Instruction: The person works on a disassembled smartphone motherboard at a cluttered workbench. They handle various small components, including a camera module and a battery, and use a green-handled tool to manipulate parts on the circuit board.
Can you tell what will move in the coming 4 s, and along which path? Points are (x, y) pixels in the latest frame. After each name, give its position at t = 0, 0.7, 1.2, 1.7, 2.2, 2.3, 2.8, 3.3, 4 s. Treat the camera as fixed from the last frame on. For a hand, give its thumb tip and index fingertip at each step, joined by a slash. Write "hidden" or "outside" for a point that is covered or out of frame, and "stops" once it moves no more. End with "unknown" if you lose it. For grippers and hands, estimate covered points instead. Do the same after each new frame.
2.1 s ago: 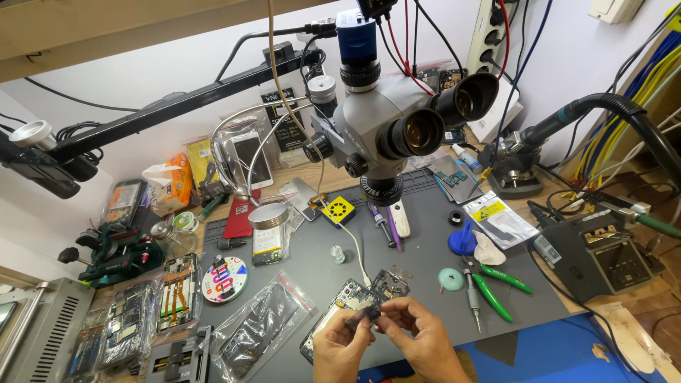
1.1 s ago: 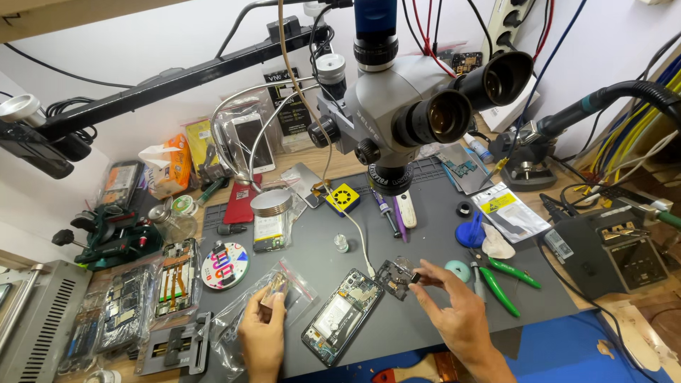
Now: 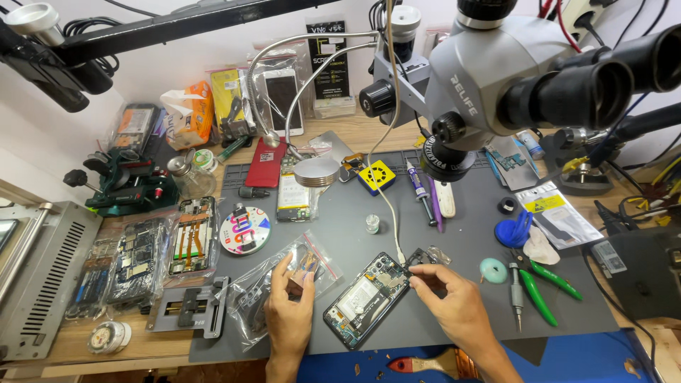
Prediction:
small black camera module: (409, 272) (391, 272) (392, 267) (387, 272) (428, 260) (431, 258) (425, 263) (423, 266) (436, 267)
left hand: (309, 279)/(290, 256) (308, 276)/(291, 256) (308, 278)/(291, 255) (309, 278)/(292, 256) (307, 279)/(291, 257) (308, 278)/(291, 257) (309, 279)/(293, 257) (309, 279)/(293, 256) (293, 276)/(287, 262)
right hand: (414, 282)/(409, 272) (396, 278)/(395, 272) (398, 274)/(394, 270) (389, 278)/(390, 272) (434, 260)/(430, 262) (438, 261)/(432, 262) (434, 263)/(428, 268) (429, 267)/(418, 269) (441, 273)/(436, 261)

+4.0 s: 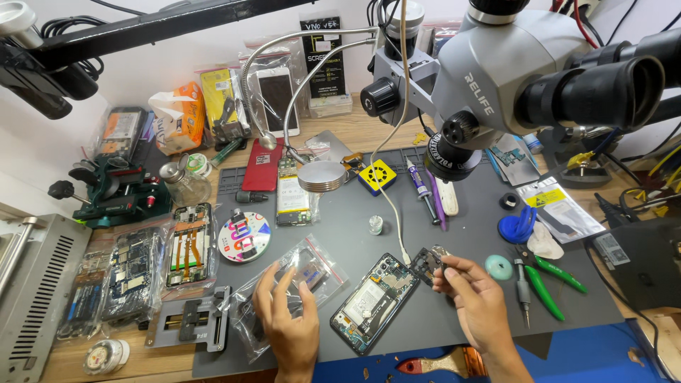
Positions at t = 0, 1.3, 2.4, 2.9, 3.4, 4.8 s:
opened smartphone with exposed board: (375, 303) (387, 292) (389, 304) (381, 308) stops
small black camera module: (443, 267) (449, 267) (422, 279) (408, 284) (406, 285) hidden
left hand: (299, 284)/(292, 270) (400, 315)/(372, 263) (391, 314)/(382, 281) (342, 300)/(341, 283) (343, 299)/(342, 283) (385, 340)/(363, 286)
right hand: (448, 273)/(442, 261) (458, 270)/(449, 260) (427, 287)/(422, 277) (413, 287)/(414, 295) (411, 288)/(413, 291) (432, 295)/(424, 287)

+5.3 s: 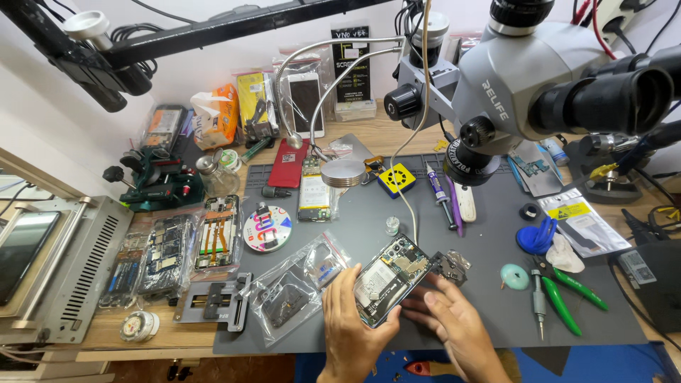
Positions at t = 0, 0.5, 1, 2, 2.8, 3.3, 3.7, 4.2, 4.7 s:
opened smartphone with exposed board: (387, 280) (378, 299) stops
small black camera module: hidden hidden (376, 260) (373, 257) (372, 259) (375, 260) (389, 250) (378, 259) (375, 259)
left hand: (395, 305)/(355, 267) (365, 297)/(375, 262) (380, 303)/(378, 270) stops
right hand: (429, 295)/(421, 272) (395, 282)/(381, 275) (380, 269)/(375, 256) (380, 263)/(373, 255) (379, 265)/(373, 259) (382, 267)/(378, 263) (394, 254)/(388, 251) (383, 263)/(383, 262) (380, 263)/(380, 261)

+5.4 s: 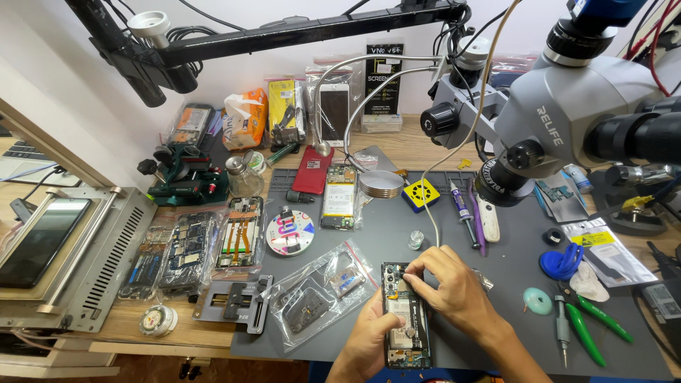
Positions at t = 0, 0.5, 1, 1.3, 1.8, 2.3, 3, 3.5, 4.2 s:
small black camera module: (404, 273) (437, 269) (443, 285) stops
right hand: (409, 276)/(415, 279) (442, 279)/(442, 275) (445, 296)/(446, 288) (447, 295)/(447, 283) stops

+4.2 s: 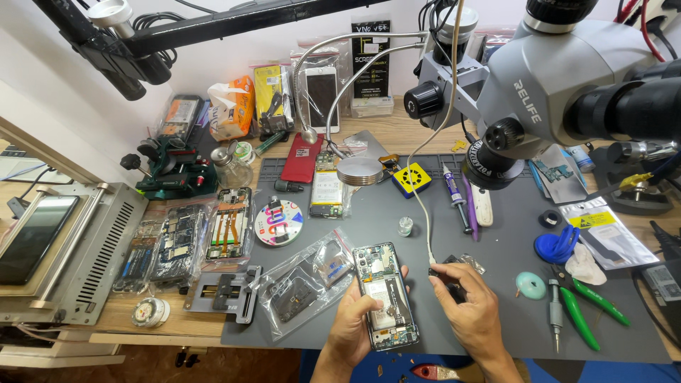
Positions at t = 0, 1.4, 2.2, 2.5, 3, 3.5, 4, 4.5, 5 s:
small black camera module: (432, 272) (431, 272) (431, 272) (430, 273) (427, 276) (419, 282) stops
right hand: (433, 281)/(432, 268) (432, 282)/(431, 270) (432, 283)/(431, 271) (432, 283)/(430, 270) (429, 286)/(425, 273) (423, 290)/(416, 278) stops

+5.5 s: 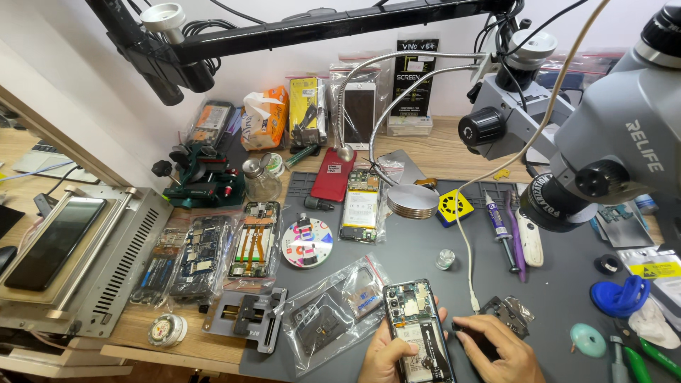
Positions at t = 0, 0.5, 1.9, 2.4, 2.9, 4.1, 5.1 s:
opened smartphone with exposed board: (418, 336) (417, 335) (415, 345) (417, 348) (418, 349) (422, 354) (425, 356)
small black camera module: (455, 326) (456, 324) (463, 321) (459, 321) (434, 353) (462, 337) (459, 335)
left hand: (417, 350)/(424, 301) (417, 348)/(423, 302) (418, 349)/(408, 294) (419, 347)/(426, 307) (423, 346)/(426, 305) (426, 349)/(426, 307) (430, 351)/(438, 314)
right hand: (461, 335)/(454, 321) (461, 335)/(455, 319) (468, 331)/(466, 317) (464, 329)/(462, 316) (438, 374)/(438, 347) (466, 347)/(464, 334) (468, 344)/(460, 332)

